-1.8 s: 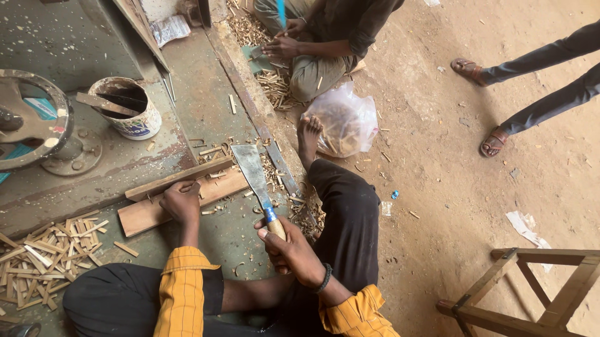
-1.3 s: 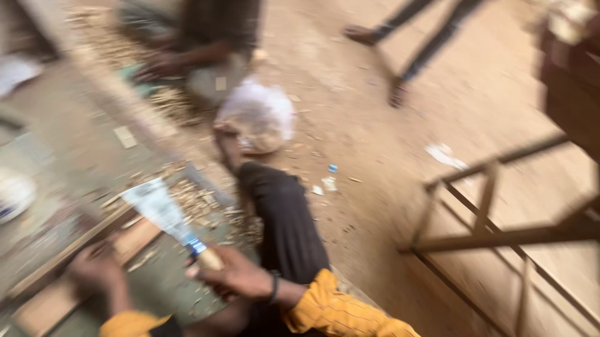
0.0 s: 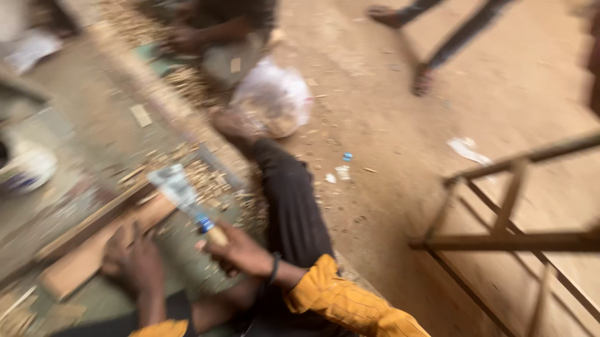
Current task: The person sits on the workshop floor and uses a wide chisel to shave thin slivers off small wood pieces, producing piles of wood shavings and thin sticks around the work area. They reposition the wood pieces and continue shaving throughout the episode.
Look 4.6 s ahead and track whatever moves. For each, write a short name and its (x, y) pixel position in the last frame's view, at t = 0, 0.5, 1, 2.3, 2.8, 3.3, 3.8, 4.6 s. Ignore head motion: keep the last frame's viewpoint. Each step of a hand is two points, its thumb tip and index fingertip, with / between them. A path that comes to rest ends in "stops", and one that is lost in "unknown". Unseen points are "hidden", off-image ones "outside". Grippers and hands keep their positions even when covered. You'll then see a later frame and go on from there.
wide chisel with blue collar and wooden handle: (192, 210) (217, 241) (194, 258) (167, 256) (219, 247) (208, 213) (248, 198) (272, 197)
left hand: (152, 234)/(138, 227) (144, 245)/(131, 235) (136, 265)/(127, 250) (128, 242)/(122, 230) (112, 231)/(105, 231) outside (38, 290)/(26, 272) (142, 133)/(142, 126)
right hand: (199, 246)/(201, 236) (222, 271)/(218, 267) (211, 277)/(207, 261) (186, 263)/(172, 271) (232, 258)/(219, 262) (234, 234)/(217, 228) (260, 220)/(248, 225) (275, 222)/(274, 228)

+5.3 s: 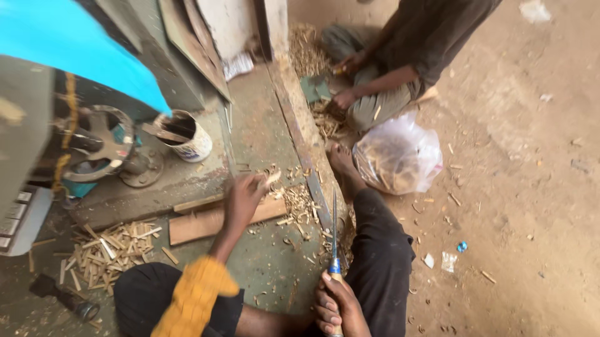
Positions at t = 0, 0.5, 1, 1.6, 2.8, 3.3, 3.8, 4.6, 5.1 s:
wide chisel with blue collar and wooden handle: (335, 253) (313, 249) (323, 257) (261, 274) (251, 237) (293, 273) (321, 278) (313, 264) (310, 264)
small thin wood stick: (272, 178) (238, 212) (240, 214) (228, 216) (228, 216) (235, 216) (249, 230) hidden hidden
left hand: (265, 184)/(261, 180) (239, 216)/(237, 214) (247, 208)/(245, 208) (253, 260)/(244, 246) (251, 232)/(249, 218) (243, 219)/(235, 210) (249, 231)/(246, 226) (248, 222)/(226, 207) (276, 214)/(250, 197)
right hand: (328, 274)/(328, 285) (311, 272)/(312, 281) (324, 271)/(317, 277) (268, 291)/(263, 289) (255, 251)/(256, 266) (299, 289)/(284, 309) (329, 302)/(309, 315) (318, 286)/(301, 302) (317, 286)/(299, 302)

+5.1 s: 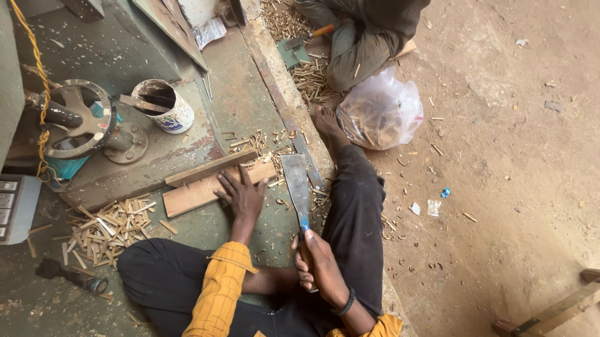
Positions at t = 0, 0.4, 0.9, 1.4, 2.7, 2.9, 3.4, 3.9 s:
wide chisel with blue collar and wooden handle: (302, 213) (301, 215) (300, 215) (304, 216) (318, 218) (329, 216) (325, 219) (297, 234)
left hand: (266, 179)/(239, 165) (283, 186)/(279, 165) (266, 189)/(244, 174) (255, 204)/(237, 192) (317, 218)/(304, 199) (324, 218)/(314, 197) (318, 185)/(314, 168) (287, 215)/(298, 215)
right hand: (309, 231)/(294, 248) (307, 232)/(294, 249) (306, 231)/(294, 248) (308, 233)/(297, 249) (321, 237)/(308, 248) (328, 236)/(316, 247) (334, 233)/(315, 247) (292, 252)/(293, 257)

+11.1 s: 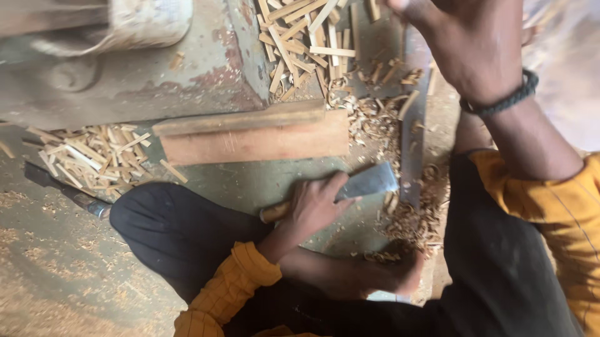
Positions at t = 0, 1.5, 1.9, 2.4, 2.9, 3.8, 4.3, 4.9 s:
wide chisel with blue collar and wooden handle: (337, 192) (315, 219) (326, 202) (327, 167) (325, 177) (327, 237) (296, 225) (273, 226)
small thin wood stick: hidden (312, 309) (316, 256) (258, 185) (241, 143) (254, 142) (246, 164) (246, 164)
left hand: (356, 199)/(344, 180) (315, 217)/(325, 200) (317, 216)/(322, 206) (269, 155)/(263, 139) (261, 112)/(255, 107) (277, 124)/(265, 112) (264, 166)/(276, 149) (260, 182)/(251, 167)
right hand: (418, 8)/(419, 1) (338, 256)/(350, 252) (332, 222)/(345, 216) (291, 179)/(316, 192) (299, 190)/(309, 188) (310, 261)/(323, 239) (295, 257)/(299, 240) (275, 252)/(283, 223)

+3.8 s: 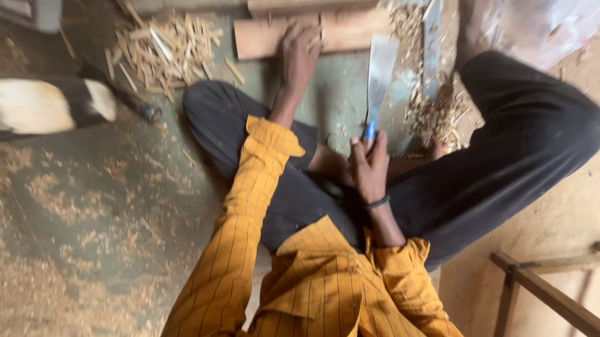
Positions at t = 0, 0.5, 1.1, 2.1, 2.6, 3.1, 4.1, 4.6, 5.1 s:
wide chisel with blue collar and wooden handle: (373, 112) (344, 111) (329, 105) (329, 79) (336, 97) (378, 133) (370, 134) (358, 130) (328, 102)
left hand: (325, 41)/(320, 25) (319, 63)/(325, 57) (315, 76)/(311, 59) (326, 66)/(327, 44) (293, 43)/(292, 29) (336, 37)/(330, 25) (312, 28)/(311, 25) (321, 24)/(319, 20) (326, 79)/(320, 64)
right hand: (359, 136)/(366, 122) (344, 139)/(343, 132) (328, 130)/(338, 100) (324, 100)/(329, 80) (338, 124)/(345, 101) (369, 155)/(360, 142) (361, 154)/(355, 143) (350, 153)/(356, 138) (330, 123)/(339, 95)

